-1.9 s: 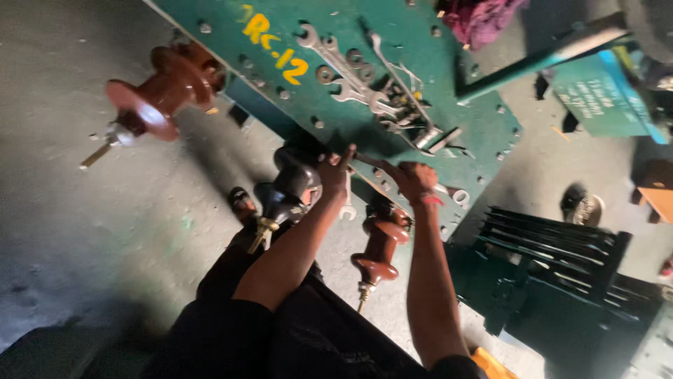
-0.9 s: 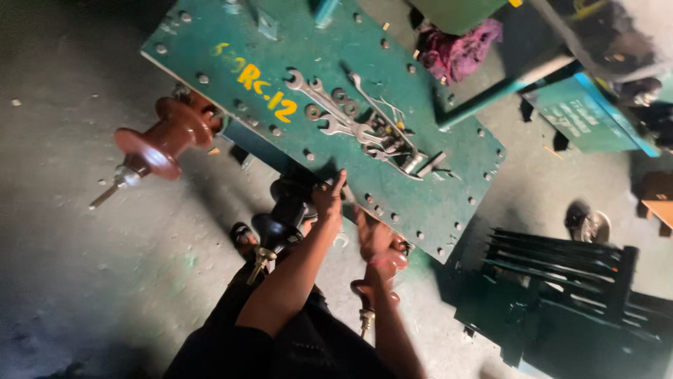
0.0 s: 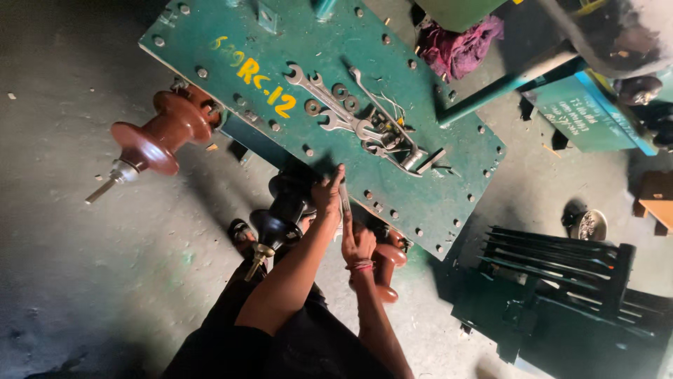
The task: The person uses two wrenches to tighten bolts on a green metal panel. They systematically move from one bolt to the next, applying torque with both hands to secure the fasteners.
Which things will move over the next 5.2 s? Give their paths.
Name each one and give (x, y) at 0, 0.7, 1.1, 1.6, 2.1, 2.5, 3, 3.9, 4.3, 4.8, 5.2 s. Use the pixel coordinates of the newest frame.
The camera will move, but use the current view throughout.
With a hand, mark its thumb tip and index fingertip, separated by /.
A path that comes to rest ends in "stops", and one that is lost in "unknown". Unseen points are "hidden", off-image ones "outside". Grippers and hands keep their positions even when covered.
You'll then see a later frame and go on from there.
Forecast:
long steel ring wrench: (348, 221) (387, 212) (389, 199) (351, 216) (358, 216) (398, 190) (393, 188) (362, 226) (326, 242) (327, 243) (383, 207)
steel open-ended wrench: hidden (340, 214) (339, 212) (337, 213) (336, 215) (336, 213) (328, 218) (329, 213) (321, 222) stops
left hand: (343, 164)/(341, 180) (343, 167)/(337, 177) (345, 164)/(337, 168) (343, 165)/(334, 166) (340, 166)/(336, 173) (339, 170)/(329, 186) (333, 180)/(327, 179) (330, 166)/(329, 186) (321, 174)/(321, 193) (324, 176)/(324, 185) (329, 176)/(330, 186)
right hand: (359, 204)/(365, 192) (363, 198)/(376, 207) (364, 190)/(381, 199) (361, 196)/(374, 191) (356, 205)/(370, 211) (363, 185)/(389, 192) (378, 194)/(407, 199) (357, 225)/(366, 242) (336, 237)/(344, 257) (347, 236)/(357, 249) (373, 203)/(397, 217)

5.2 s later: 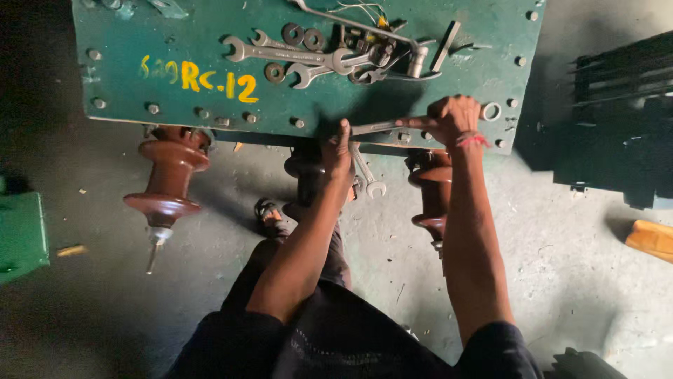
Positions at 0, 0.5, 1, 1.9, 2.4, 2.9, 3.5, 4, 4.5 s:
long steel ring wrench: (419, 122) (416, 125) (419, 134) (410, 88) (392, 155) (365, 181) (403, 142) (403, 115) (388, 166)
steel open-ended wrench: (363, 165) (365, 161) (365, 165) (357, 167) (360, 157) (356, 159) (349, 177) (347, 153) (353, 159)
left hand: (345, 121)/(354, 129) (346, 112)/(341, 112) (343, 126)/(352, 137) (337, 120)/(341, 141) (336, 107)/(343, 114) (336, 123)/(338, 124) (327, 131)/(325, 134) (328, 105)/(326, 99) (327, 108)/(340, 117)
right hand: (405, 124)/(440, 125) (404, 127)/(435, 131) (401, 135)/(431, 138) (394, 102)/(429, 85) (393, 166)/(406, 172) (375, 193)/(372, 187) (392, 137)/(403, 136) (385, 114)/(424, 117) (381, 162)/(396, 179)

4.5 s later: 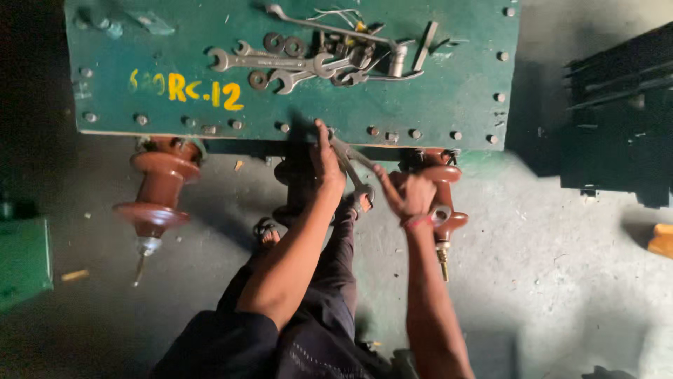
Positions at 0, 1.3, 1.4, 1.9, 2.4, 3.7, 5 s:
long steel ring wrench: (383, 174) (403, 145) (402, 138) (382, 171) (407, 138) (393, 159) (398, 158)
steel open-ended wrench: (348, 168) (349, 181) (346, 175) (340, 174) (350, 190) hidden (354, 193)
left hand: (319, 119)/(334, 129) (329, 132)/(329, 133) (326, 123)/(324, 123) (316, 123)/(332, 129) (332, 140)/(340, 158) (330, 144)/(336, 156) (341, 142)/(347, 150)
right hand: (375, 169)/(392, 186) (382, 143)/(421, 149) (387, 140)/(424, 148) (374, 169)/(386, 172) (392, 142)/(427, 142) (454, 195)/(421, 165) (446, 175)/(435, 151)

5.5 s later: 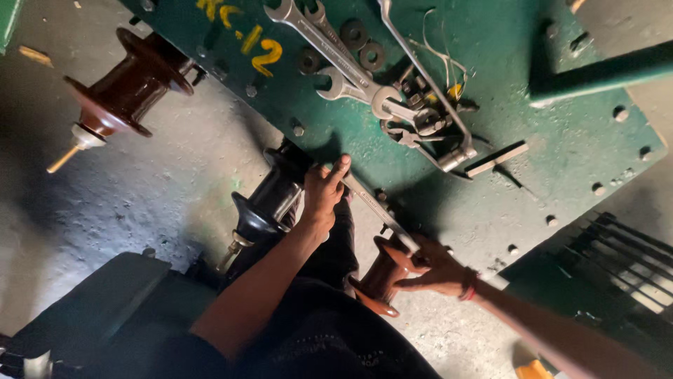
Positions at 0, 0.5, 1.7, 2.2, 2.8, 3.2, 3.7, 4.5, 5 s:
long steel ring wrench: (383, 216) (337, 237) (387, 212) (369, 233) (339, 232) (363, 219) (426, 192) (409, 178) (424, 179)
left hand: (346, 158)/(338, 175) (346, 156)/(343, 159) (350, 159)/(347, 170) (348, 162)/(342, 175) (351, 162)/(348, 170) (349, 149)/(351, 171) (360, 151)/(354, 167) (352, 116)/(350, 126) (367, 116)/(368, 104)
right hand: (398, 290)/(400, 238) (308, 279)/(324, 267) (411, 281)/(404, 238) (365, 298)/(367, 256) (310, 278)/(326, 270) (364, 229)/(368, 236) (410, 189)/(436, 206) (398, 169)/(425, 189) (420, 169)/(443, 188)

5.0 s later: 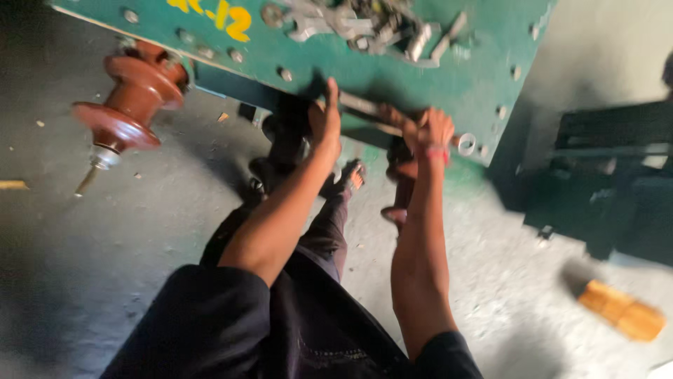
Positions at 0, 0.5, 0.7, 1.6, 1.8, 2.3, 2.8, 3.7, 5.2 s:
long steel ring wrench: (402, 119) (405, 131) (413, 134) (409, 185) (431, 181) (403, 200) (397, 182) (418, 96) (363, 163)
steel open-ended wrench: hidden (337, 163) (345, 158) (365, 173) (298, 183) (302, 171) hidden hidden hidden
steel hex bolt: (285, 74) (285, 74) (285, 74) (285, 74) (285, 74) (285, 74) (285, 74) (285, 74) (328, 100)
left hand: (332, 78)/(327, 81) (335, 132)/(341, 134) (349, 137)/(355, 138) (374, 180)/(373, 178) (307, 136)/(313, 144) (327, 105)/(327, 105) (329, 97)/(326, 100) (332, 97)/(323, 103) (331, 109)/(322, 110)
right hand: (394, 111)/(421, 120) (389, 127)/(419, 143) (399, 125)/(428, 141) (405, 191)/(411, 192) (434, 185)/(422, 212) (409, 203)/(403, 231) (402, 187)/(398, 214) (404, 102)/(429, 102) (366, 170)/(369, 159)

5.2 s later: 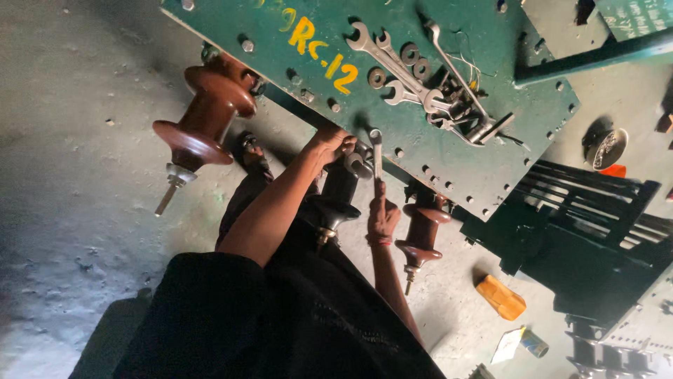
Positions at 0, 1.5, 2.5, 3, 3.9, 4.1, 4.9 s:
long steel ring wrench: (379, 184) (388, 216) (419, 143) (414, 145) (413, 142) (363, 162) (362, 161)
steel hex bolt: (375, 135) (362, 127) (355, 126) hidden hidden hidden hidden
left hand: (362, 128)/(353, 125) (344, 133)/(345, 137) (361, 126)/(350, 130) (360, 122)/(349, 116) (358, 117)/(347, 115) (360, 112)/(347, 106) (363, 113)/(347, 97)
right hand: (382, 193)/(383, 181) (394, 216)/(382, 235) (398, 145)/(419, 143) (396, 142)/(406, 150) (378, 137)/(397, 144) (365, 152)/(383, 156) (373, 146)/(389, 140)

